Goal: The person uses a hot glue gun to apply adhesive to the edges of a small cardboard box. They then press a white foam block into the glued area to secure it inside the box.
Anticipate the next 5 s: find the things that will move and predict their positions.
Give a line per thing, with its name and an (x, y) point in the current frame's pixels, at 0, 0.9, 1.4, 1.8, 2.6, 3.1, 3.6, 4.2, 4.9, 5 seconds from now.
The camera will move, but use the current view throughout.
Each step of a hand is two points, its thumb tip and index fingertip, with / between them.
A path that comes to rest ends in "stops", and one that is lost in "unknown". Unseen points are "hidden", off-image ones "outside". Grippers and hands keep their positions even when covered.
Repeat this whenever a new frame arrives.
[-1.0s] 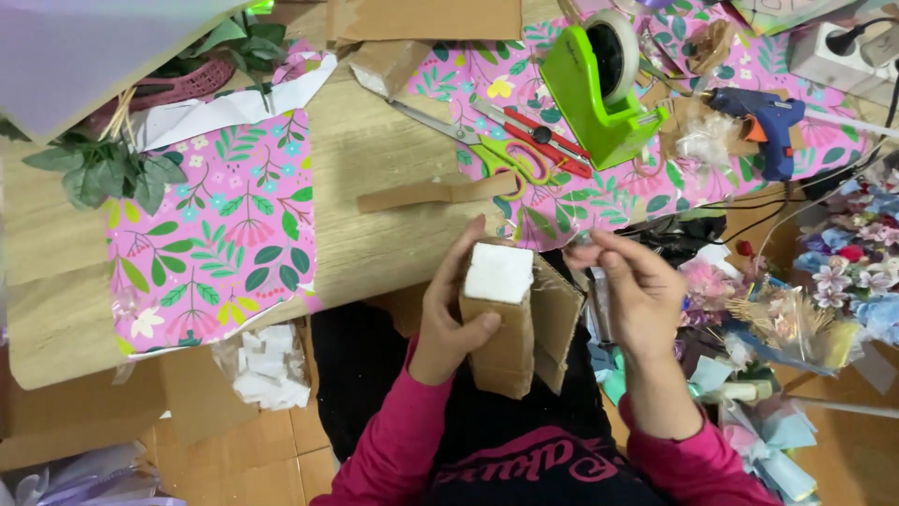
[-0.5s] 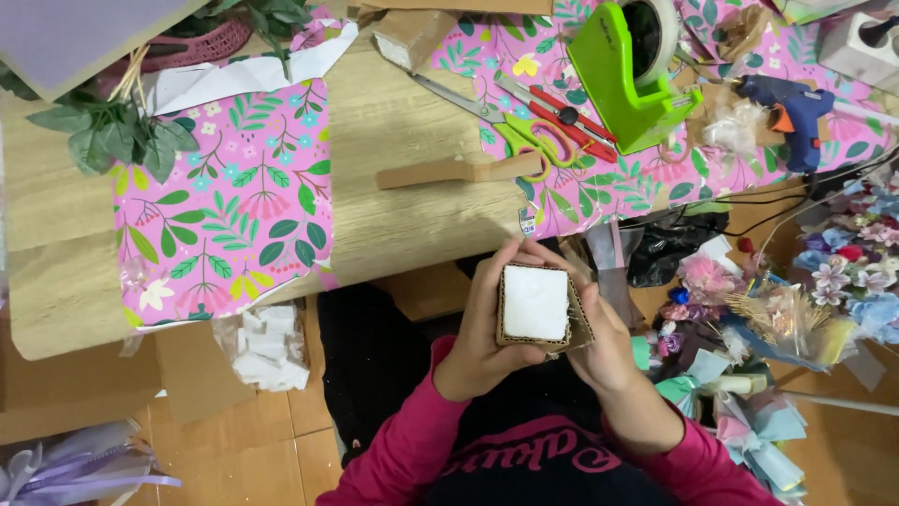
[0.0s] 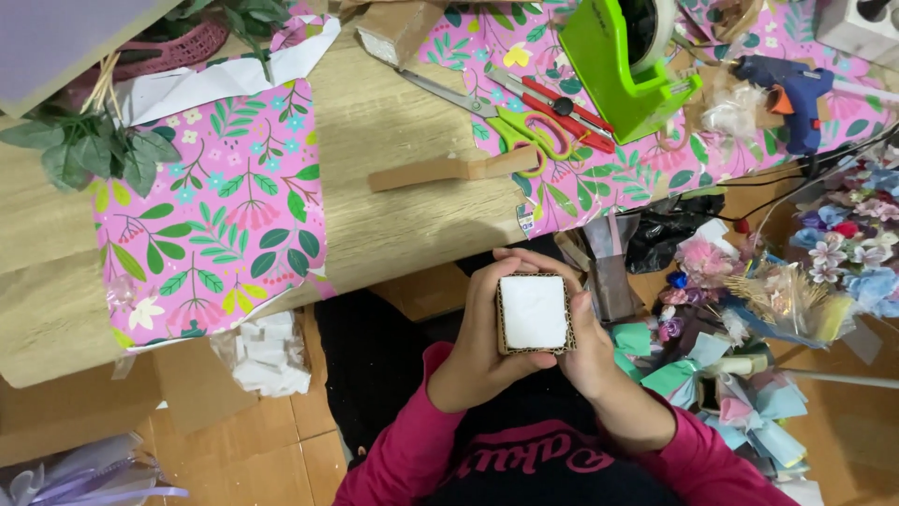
brown cardboard box: (534, 318) (601, 326) (591, 331) (595, 305) (549, 241) (539, 243) (530, 237) (523, 237) (534, 257) (534, 258)
white foam block: (532, 312) (610, 231) (574, 220) hidden hidden hidden hidden hidden hidden hidden
left hand: (555, 364)/(514, 258) (620, 245)/(580, 191) (602, 295)/(530, 231) (601, 249)/(542, 193) (541, 221)/(495, 180) (528, 230)/(502, 190) (508, 226)/(483, 187) (490, 332)/(476, 307) (482, 301)/(468, 305) (481, 299)/(472, 305)
right hand: (590, 283)/(520, 246) (647, 267)/(626, 218) (612, 244)/(592, 220) (633, 226)/(613, 197) (579, 224)/(575, 189) (573, 264)/(570, 212) (557, 254)/(564, 205) (509, 273)/(566, 225) (498, 298)/(490, 254) (497, 299)/(491, 251)

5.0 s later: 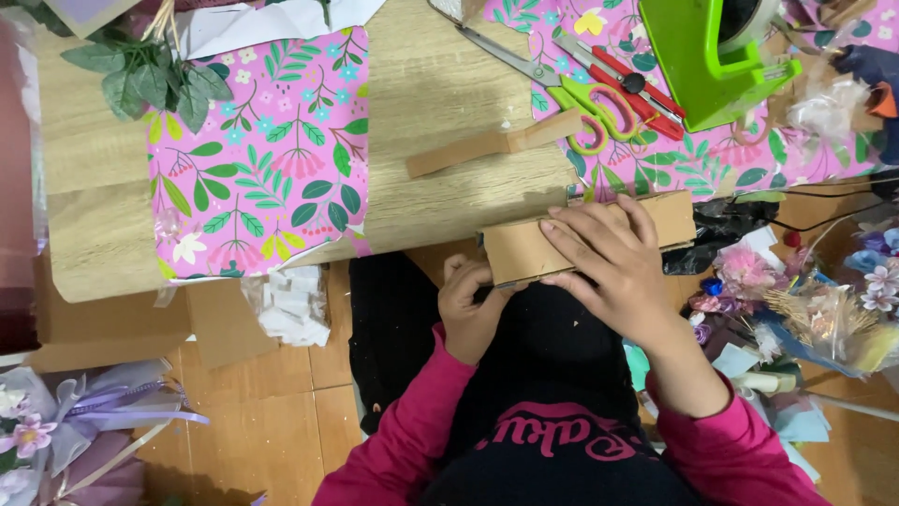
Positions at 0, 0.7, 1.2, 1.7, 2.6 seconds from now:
brown cardboard box: (587, 239) (586, 237) (582, 229) (585, 227) (394, 104)
left hand: (521, 275)/(510, 280) (529, 276)/(504, 286) (521, 266)/(497, 264) (516, 252)/(493, 256) (368, 266)/(384, 263)
right hand: (540, 276)/(541, 225) (537, 277)/(544, 214) (528, 279)/(534, 216) (556, 263)/(564, 230) (537, 207)/(526, 201)

